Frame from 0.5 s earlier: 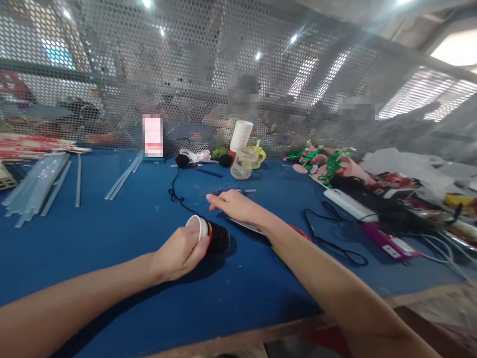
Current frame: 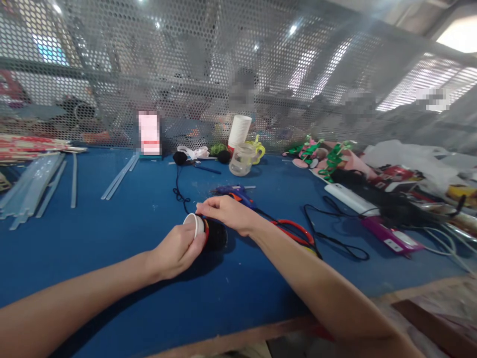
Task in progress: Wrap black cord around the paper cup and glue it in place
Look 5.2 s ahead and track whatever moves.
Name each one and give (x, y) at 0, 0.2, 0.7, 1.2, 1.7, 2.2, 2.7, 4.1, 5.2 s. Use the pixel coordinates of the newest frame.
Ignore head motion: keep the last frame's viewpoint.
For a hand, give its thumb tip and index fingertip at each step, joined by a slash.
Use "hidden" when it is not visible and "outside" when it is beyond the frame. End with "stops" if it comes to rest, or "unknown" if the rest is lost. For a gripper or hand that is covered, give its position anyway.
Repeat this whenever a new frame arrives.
paper cup wrapped in black cord: (206, 233) (207, 234) (207, 236) (210, 242) (214, 244) (214, 245) (214, 244) (211, 225) (212, 244)
black cord: (183, 199) (186, 200) (205, 194) (208, 194) (204, 198) (201, 198) (199, 198) (197, 194) (203, 189)
left hand: (203, 234)/(197, 250) (204, 236)/(198, 252) (202, 216)/(192, 238) (206, 220)/(193, 243) (206, 227)/(193, 251) (203, 231)/(189, 254) (202, 233)/(187, 256) (202, 229)/(199, 246) (213, 246)/(195, 257)
right hand: (195, 207)/(197, 215) (196, 217)/(198, 217) (211, 195)/(214, 195) (215, 191)/(214, 189) (210, 198)/(208, 196) (204, 207)/(202, 207) (201, 214)/(199, 213) (213, 238)/(205, 215) (202, 157)/(193, 170)

